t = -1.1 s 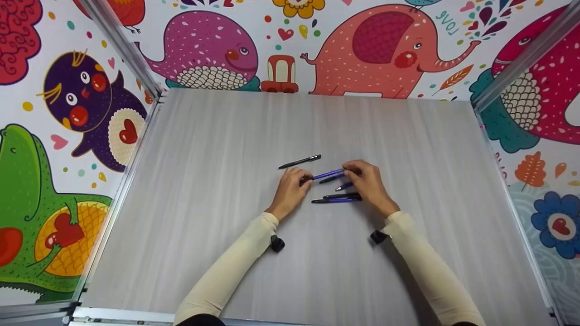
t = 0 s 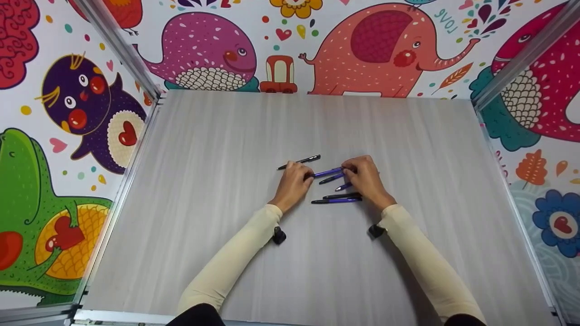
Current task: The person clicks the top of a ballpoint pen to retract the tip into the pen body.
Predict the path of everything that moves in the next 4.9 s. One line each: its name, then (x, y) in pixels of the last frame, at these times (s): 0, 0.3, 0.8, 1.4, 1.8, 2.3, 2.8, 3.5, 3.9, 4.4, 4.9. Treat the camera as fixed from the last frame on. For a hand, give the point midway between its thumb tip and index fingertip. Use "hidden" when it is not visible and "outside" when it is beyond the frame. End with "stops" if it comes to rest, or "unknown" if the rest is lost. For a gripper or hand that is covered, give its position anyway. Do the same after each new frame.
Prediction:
black ballpoint pen: (300, 161) (300, 161) (300, 161) (300, 161) (300, 162) (300, 162) (302, 163) (312, 161) (324, 162) (334, 162) (339, 162)
left hand: (313, 181) (312, 180) (311, 178) (293, 173) (289, 173) (287, 172) (289, 172) (298, 171) (309, 171) (319, 171) (324, 174)
right hand: (343, 173) (342, 173) (339, 168) (325, 166) (320, 164) (317, 163) (318, 165) (329, 162) (342, 165) (352, 166) (354, 162)

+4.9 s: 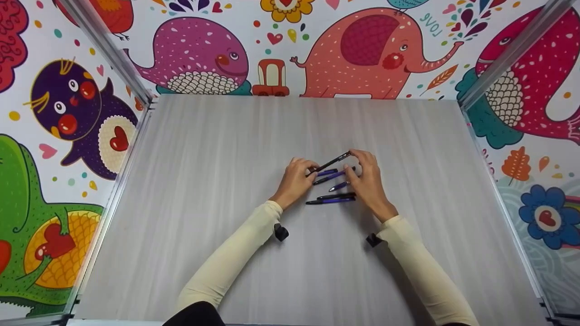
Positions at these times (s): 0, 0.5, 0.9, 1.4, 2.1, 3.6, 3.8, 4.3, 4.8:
black ballpoint pen: (332, 162) (332, 161) (330, 163) (331, 166) (331, 168) (325, 164) (325, 163) (323, 163) (319, 163)
left hand: (318, 175) (323, 179) (326, 183) (330, 187) (331, 187) (314, 181) (311, 179) (308, 175) (305, 170)
right hand: (346, 162) (341, 157) (335, 156) (331, 158) (331, 160) (339, 158) (340, 159) (340, 161) (337, 165)

